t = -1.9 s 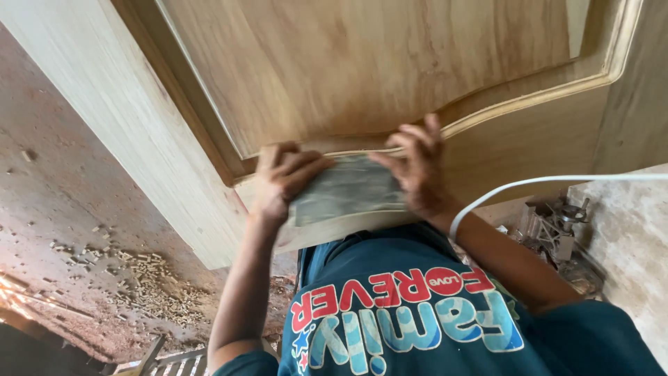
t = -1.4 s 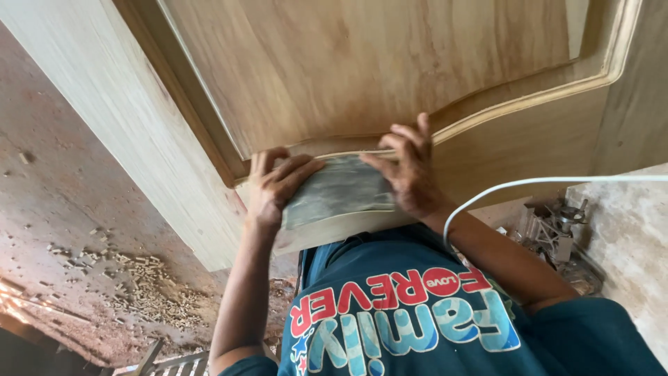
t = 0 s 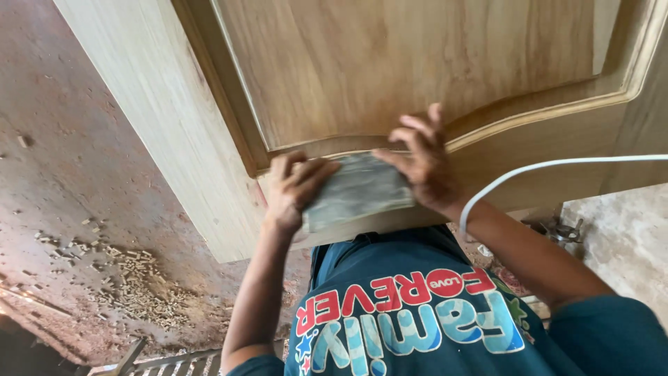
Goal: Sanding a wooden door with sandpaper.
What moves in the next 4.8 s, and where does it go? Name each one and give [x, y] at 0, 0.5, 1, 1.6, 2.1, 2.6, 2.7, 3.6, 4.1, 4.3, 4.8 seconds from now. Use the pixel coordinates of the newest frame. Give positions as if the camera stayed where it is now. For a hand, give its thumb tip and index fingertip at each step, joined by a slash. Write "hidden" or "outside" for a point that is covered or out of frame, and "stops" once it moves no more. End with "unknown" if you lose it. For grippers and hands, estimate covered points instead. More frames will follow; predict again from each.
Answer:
folded gray sandpaper: [358, 190] [286, 201] [358, 199] [307, 203] [355, 193] [335, 193] [350, 192] [293, 207] [327, 198] [367, 190] [320, 202]
left hand: [322, 178]/[334, 165] [258, 196]/[268, 180] [310, 198]/[323, 179] [266, 194]/[279, 177] [316, 178]/[328, 166] [299, 183]/[308, 168] [311, 183]/[320, 167] [263, 201]/[270, 181] [297, 188]/[307, 171] [335, 175]/[344, 162] [284, 195]/[294, 180]
right hand: [385, 154]/[372, 152] [316, 164]/[306, 167] [376, 166]/[366, 158] [324, 196]/[313, 176] [364, 178]/[356, 165] [355, 172]/[342, 163] [365, 171]/[352, 163] [309, 184]/[299, 180] [352, 177]/[339, 169] [391, 171]/[374, 163] [360, 183]/[348, 174]

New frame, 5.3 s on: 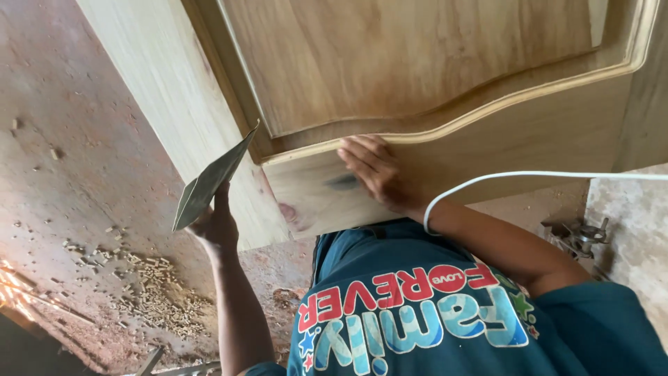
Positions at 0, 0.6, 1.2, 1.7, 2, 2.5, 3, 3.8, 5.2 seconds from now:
folded gray sandpaper: [214, 178] [351, 135] [360, 131] [392, 125] [389, 130] [377, 175] [387, 180] [378, 161] [352, 158]
left hand: [225, 182]/[206, 182] [320, 152]/[321, 146] [330, 155]/[330, 137] [360, 139]/[351, 126] [357, 143]/[348, 136] [357, 160]/[367, 148] [371, 162]/[379, 152] [365, 156]/[372, 145] [332, 157]/[343, 147]
right hand: [346, 167]/[338, 153] [410, 152]/[407, 141] [397, 139]/[406, 142] [434, 143]/[442, 143] [436, 149]/[442, 148] [413, 194]/[407, 192] [431, 193]/[420, 184] [478, 163]/[523, 149] [486, 157]/[523, 143]

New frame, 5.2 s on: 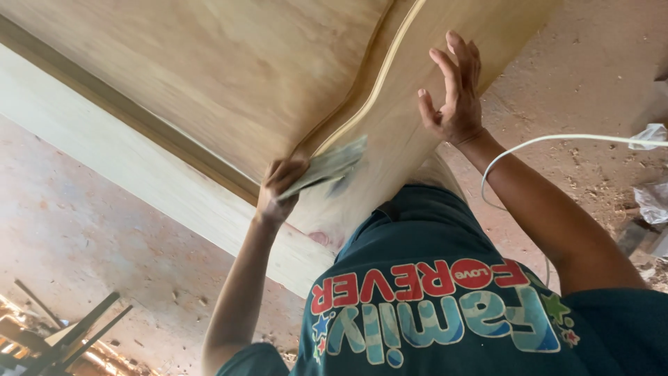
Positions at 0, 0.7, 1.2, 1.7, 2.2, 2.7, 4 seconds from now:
folded gray sandpaper: [327, 167] [329, 167] [368, 124] [387, 79] [371, 119] [326, 147] [279, 170]
left hand: [312, 177]/[313, 165] [314, 175]/[316, 159] [341, 138]/[347, 130] [365, 112]/[365, 106] [345, 134]/[346, 130] [317, 162]/[316, 154] [289, 188]/[282, 195]
right hand: [422, 84]/[434, 49] [425, 84]/[437, 46] [456, 82]/[454, 40] [454, 83]/[452, 41] [451, 82]/[447, 42] [451, 80]/[446, 41] [349, 158]/[334, 145]

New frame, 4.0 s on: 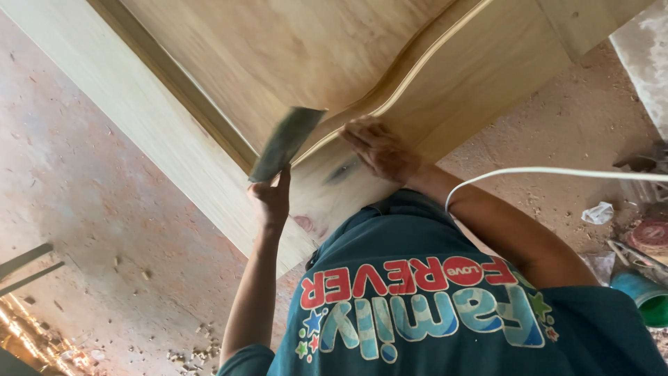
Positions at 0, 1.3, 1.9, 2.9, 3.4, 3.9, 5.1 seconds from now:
folded gray sandpaper: [285, 142] [411, 95] [424, 99] [433, 93] [455, 58] [460, 46] [450, 45]
left hand: [290, 161]/[281, 167] [374, 120]/[384, 103] [393, 120]/[393, 100] [393, 110]/[399, 91] [416, 80]/[420, 57] [423, 69]/[426, 51] [417, 71]/[420, 56]
right hand: [354, 150]/[344, 133] [519, 41]/[544, 17] [515, 42]/[543, 12] [473, 67]/[497, 12] [476, 43]/[452, 55] [487, 30]/[463, 40] [463, 29]/[451, 36]

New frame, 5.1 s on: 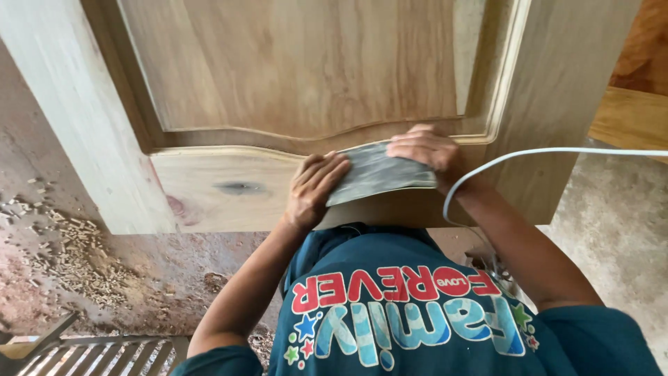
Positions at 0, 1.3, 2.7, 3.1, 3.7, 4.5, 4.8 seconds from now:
folded gray sandpaper: [380, 171] [318, 178] [175, 184] [228, 184] [195, 180] [284, 178] [363, 175]
left hand: [334, 181]/[351, 160] [276, 183]/[294, 165] [125, 177]/[148, 164] [181, 183]/[196, 169] [159, 171]/[177, 160] [255, 171]/[268, 158] [324, 175]/[337, 162]
right hand: [398, 165]/[392, 155] [338, 174]/[334, 162] [192, 182]/[194, 164] [243, 186]/[244, 163] [223, 168]/[215, 161] [303, 174]/[299, 161] [379, 166]/[372, 154]

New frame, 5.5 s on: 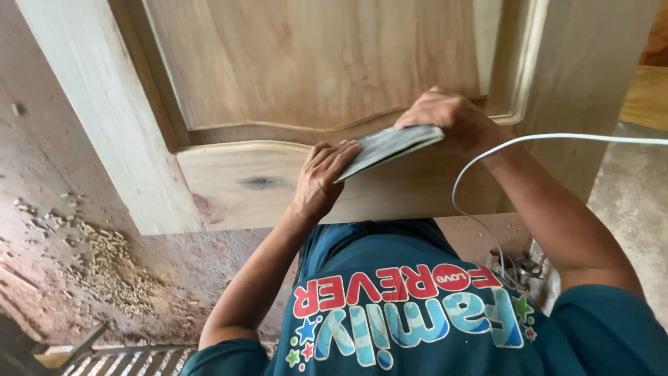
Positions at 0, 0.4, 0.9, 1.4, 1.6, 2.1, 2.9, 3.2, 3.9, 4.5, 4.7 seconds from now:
folded gray sandpaper: [388, 147] [472, 114] [481, 111] [404, 135] [471, 115] [451, 116] [269, 138] [204, 144] [335, 152] [485, 114] [450, 87]
left hand: [349, 165]/[358, 144] [427, 136]/[436, 123] [444, 136]/[455, 123] [392, 146]/[398, 135] [441, 137]/[452, 121] [405, 130]/[406, 129] [239, 148]/[226, 149] [186, 159]/[183, 157] [299, 152]/[300, 152] [424, 128]/[430, 120] [390, 110]/[383, 116]
right hand: [408, 138]/[400, 130] [490, 115]/[484, 106] [507, 110]/[501, 104] [444, 127]/[442, 126] [508, 109]/[504, 107] [484, 119]/[482, 109] [304, 146]/[303, 145] [249, 141]/[251, 142] [378, 145]/[356, 144] [511, 115]/[505, 101] [517, 103]/[532, 73]

